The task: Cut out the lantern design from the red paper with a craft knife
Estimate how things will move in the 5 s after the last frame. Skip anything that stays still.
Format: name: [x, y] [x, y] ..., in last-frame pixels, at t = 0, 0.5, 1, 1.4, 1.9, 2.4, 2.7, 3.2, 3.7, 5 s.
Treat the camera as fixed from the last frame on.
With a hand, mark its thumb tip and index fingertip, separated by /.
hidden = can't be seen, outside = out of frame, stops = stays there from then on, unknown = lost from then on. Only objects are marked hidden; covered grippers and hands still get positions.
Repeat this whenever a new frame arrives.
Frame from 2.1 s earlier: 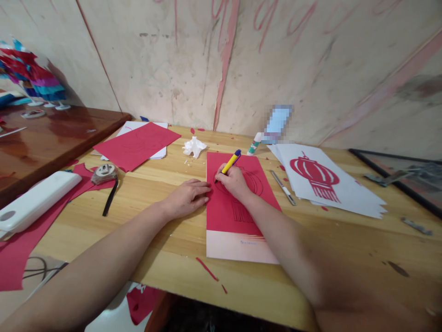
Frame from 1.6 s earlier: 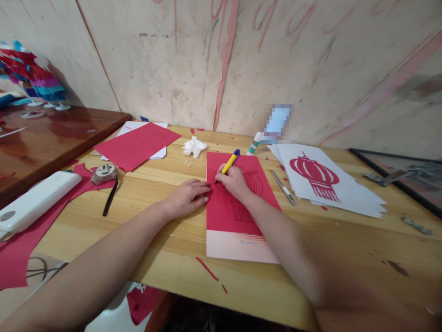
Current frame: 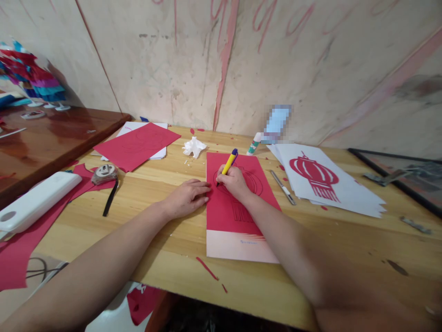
yellow pen-shaped tool with blue end: [229, 164] [229, 164] [228, 164] [227, 164] [227, 165] [227, 165] [233, 163] [247, 157] [261, 147] [252, 175]
left hand: [209, 198]/[214, 193] [209, 198]/[214, 193] [209, 198]/[214, 193] [209, 197]/[214, 193] [208, 198]/[214, 193] [208, 198]/[214, 194] [208, 198]/[214, 194] [212, 203]/[214, 196] [212, 203]/[216, 197] [209, 205]/[219, 202]
right hand: [218, 178]/[220, 180] [218, 178]/[220, 181] [218, 178]/[219, 181] [219, 179]/[220, 181] [219, 179]/[220, 181] [219, 179]/[220, 181] [220, 175]/[222, 177] [228, 164]/[232, 165] [240, 156]/[245, 156] [235, 188]/[239, 190]

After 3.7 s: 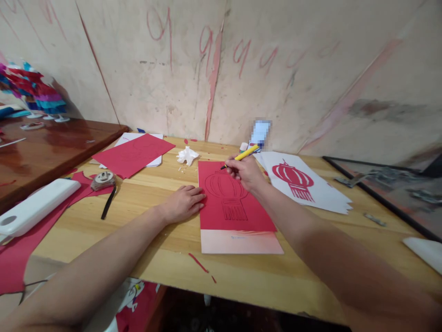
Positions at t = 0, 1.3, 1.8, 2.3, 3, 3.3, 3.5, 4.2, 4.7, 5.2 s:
yellow pen-shaped tool with blue end: [243, 155] [238, 179] [236, 180] stops
right hand: [226, 162]/[231, 162] [224, 191]/[227, 192] [223, 192]/[226, 193] [222, 192]/[226, 194] [221, 191]/[225, 194] stops

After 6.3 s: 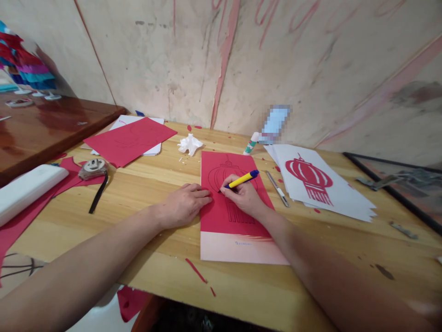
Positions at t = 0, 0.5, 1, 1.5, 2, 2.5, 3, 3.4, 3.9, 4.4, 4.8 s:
yellow pen-shaped tool with blue end: [240, 181] [240, 181] [239, 182] [238, 182] [238, 181] [237, 181] [237, 180] [236, 181] [246, 173] [256, 170] [256, 171]
right hand: [221, 189]/[224, 190] [220, 189]/[223, 190] [219, 189]/[222, 189] [219, 188]/[221, 189] [219, 188]/[221, 189] [219, 188]/[220, 188] [218, 187]/[219, 188] [217, 187]/[219, 188] [223, 179]/[226, 178] [234, 175]/[238, 177] [235, 178]/[238, 180]

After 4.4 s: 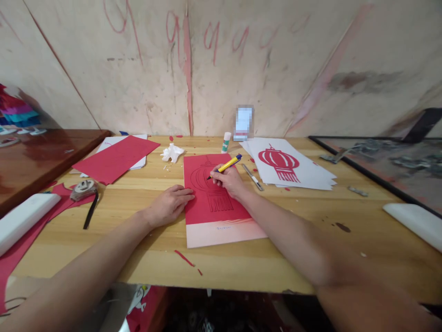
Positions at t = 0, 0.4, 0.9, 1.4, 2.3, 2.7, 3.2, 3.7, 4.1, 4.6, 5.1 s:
yellow pen-shaped tool with blue end: [227, 165] [227, 166] [225, 165] [225, 166] [225, 166] [226, 166] [225, 166] [220, 172] stops
left hand: [186, 201]/[197, 199] [186, 200]/[194, 200] [189, 177]/[186, 170] [195, 189]/[189, 172] [196, 192]/[190, 175] [198, 194]/[191, 176] stops
right hand: [209, 173]/[214, 174] [210, 175]/[214, 176] [210, 175]/[214, 176] [210, 175]/[213, 175] [210, 175]/[213, 176] [210, 175]/[214, 175] [208, 178]/[213, 177] [208, 184]/[211, 185] stops

